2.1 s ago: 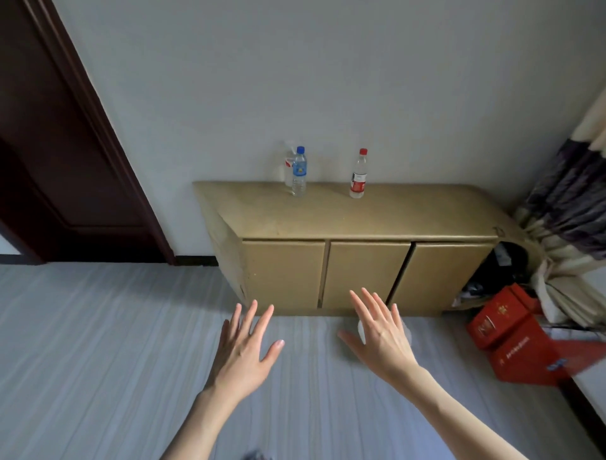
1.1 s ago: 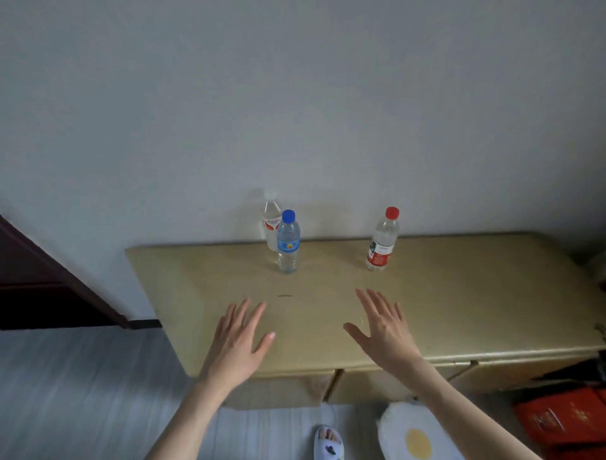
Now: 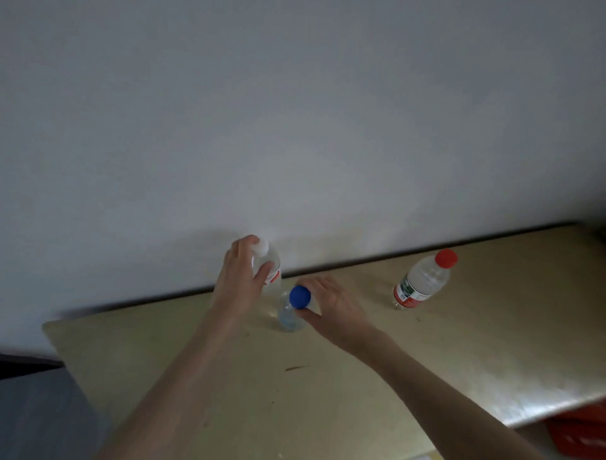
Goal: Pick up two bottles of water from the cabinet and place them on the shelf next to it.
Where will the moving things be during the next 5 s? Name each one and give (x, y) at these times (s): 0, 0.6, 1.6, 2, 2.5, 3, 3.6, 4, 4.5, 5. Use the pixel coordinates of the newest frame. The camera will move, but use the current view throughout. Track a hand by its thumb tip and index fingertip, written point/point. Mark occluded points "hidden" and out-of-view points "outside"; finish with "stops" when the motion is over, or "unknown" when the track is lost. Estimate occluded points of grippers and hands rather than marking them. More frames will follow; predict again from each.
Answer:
white-capped water bottle: (268, 267) (326, 312) hidden hidden hidden hidden hidden hidden hidden hidden
blue-capped water bottle: (294, 309) (380, 359) hidden hidden hidden hidden hidden hidden hidden hidden
left hand: (267, 264)/(257, 240) (343, 304)/(343, 282) unknown
right hand: (297, 305)/(299, 283) (398, 366)/(404, 346) unknown

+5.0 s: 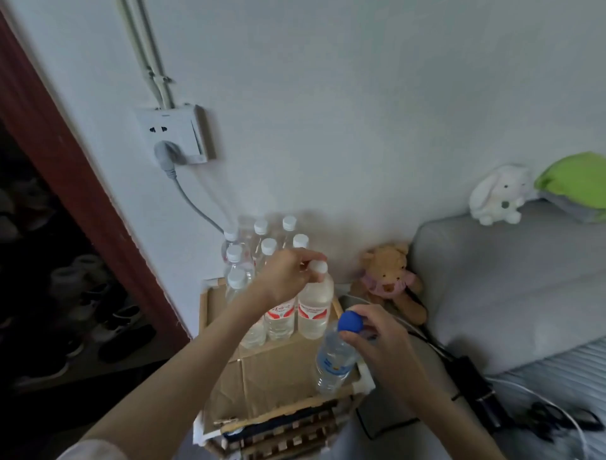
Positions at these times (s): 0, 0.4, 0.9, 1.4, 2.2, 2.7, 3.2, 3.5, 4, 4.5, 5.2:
white-capped water bottle: (315, 302) (313, 288) (315, 285) (311, 291) (311, 294) (313, 295) (312, 296) (310, 294) stops
blue-capped water bottle: (337, 353) (308, 328) (308, 330) (256, 326) (239, 332) (231, 339) (237, 342) (238, 341) (242, 336) stops
left hand: (319, 274)/(325, 258) (317, 274)/(322, 258) (317, 316)/(319, 294) (255, 309)/(250, 290) (237, 313)/(236, 286) (220, 314)/(236, 287) (227, 321)/(230, 295) (237, 317)/(230, 284) (247, 309)/(237, 292) (243, 314)/(239, 293) (256, 367)/(238, 341)
right hand: (336, 333)/(342, 315) (302, 317)/(307, 301) (321, 266)/(319, 244) (308, 270)/(301, 251) (311, 277)/(303, 256) (313, 275)/(307, 258) (311, 272)/(305, 252) (308, 276)/(303, 247) (308, 273)/(307, 254) (306, 273)/(305, 252) (302, 324)/(308, 300)

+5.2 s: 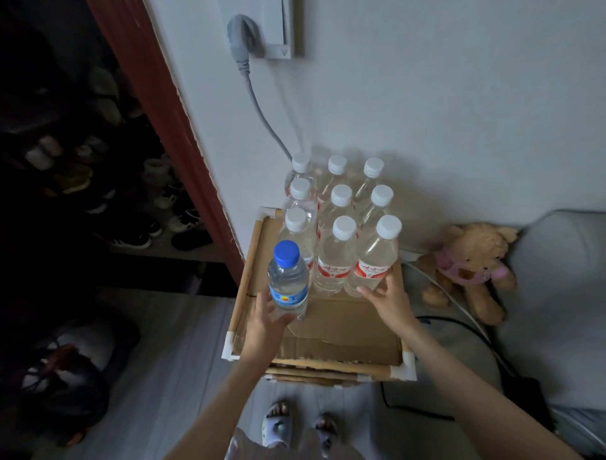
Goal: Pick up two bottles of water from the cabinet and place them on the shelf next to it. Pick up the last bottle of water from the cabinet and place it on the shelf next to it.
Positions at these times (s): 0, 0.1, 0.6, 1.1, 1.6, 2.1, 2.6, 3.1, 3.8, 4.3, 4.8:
white-capped water bottle: (375, 259) (375, 259) (375, 258) (362, 258) stops
left hand: (293, 315)/(281, 284) (294, 314)/(282, 284) (299, 315)/(279, 283) (249, 405)/(221, 365) unknown
right hand: (354, 288)/(367, 263) (355, 287)/(367, 266) (346, 289)/(368, 266) (323, 387)/(317, 331) unknown

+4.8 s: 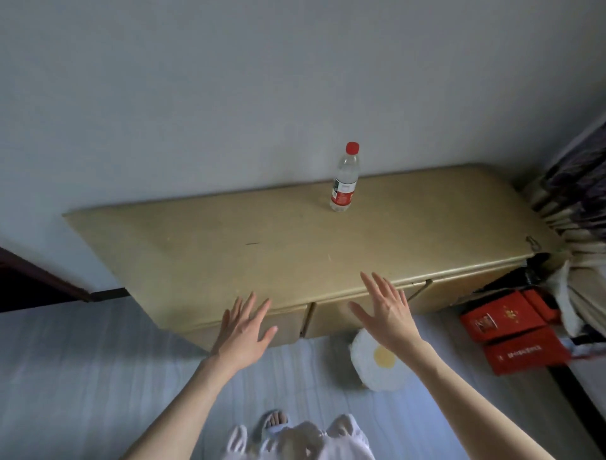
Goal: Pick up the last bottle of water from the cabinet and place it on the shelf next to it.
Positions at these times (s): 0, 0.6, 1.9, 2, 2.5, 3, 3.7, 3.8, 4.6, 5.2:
red-capped water bottle: (346, 177) (346, 177) (414, 261) (441, 294) outside hidden hidden hidden hidden hidden
left hand: (275, 324)/(270, 294) (296, 250)/(290, 231) (338, 243)/(344, 223) (363, 252)/(373, 232) outside unknown
right hand: (350, 301)/(364, 268) (343, 187)/(361, 177) (409, 258)/(428, 251) (440, 289)/(462, 284) outside unknown

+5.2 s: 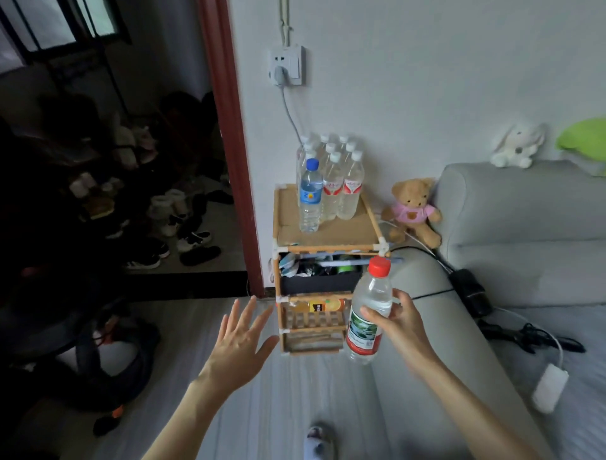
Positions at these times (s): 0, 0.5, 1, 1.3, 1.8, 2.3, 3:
red-capped water bottle: (369, 310) (346, 199) (335, 192) (334, 194) (334, 200) stops
left hand: (274, 342)/(269, 296) (304, 236)/(295, 223) (298, 232)/(293, 222) (294, 229)/(287, 242) (293, 240)/(287, 242) (295, 236)/(290, 235) (294, 231)/(292, 226)
right hand: (360, 312)/(378, 292) (335, 198)/(351, 193) (326, 193)/(342, 185) (329, 202)/(337, 188) (325, 216)/(335, 202) (323, 221)/(337, 208) (321, 222)/(337, 211)

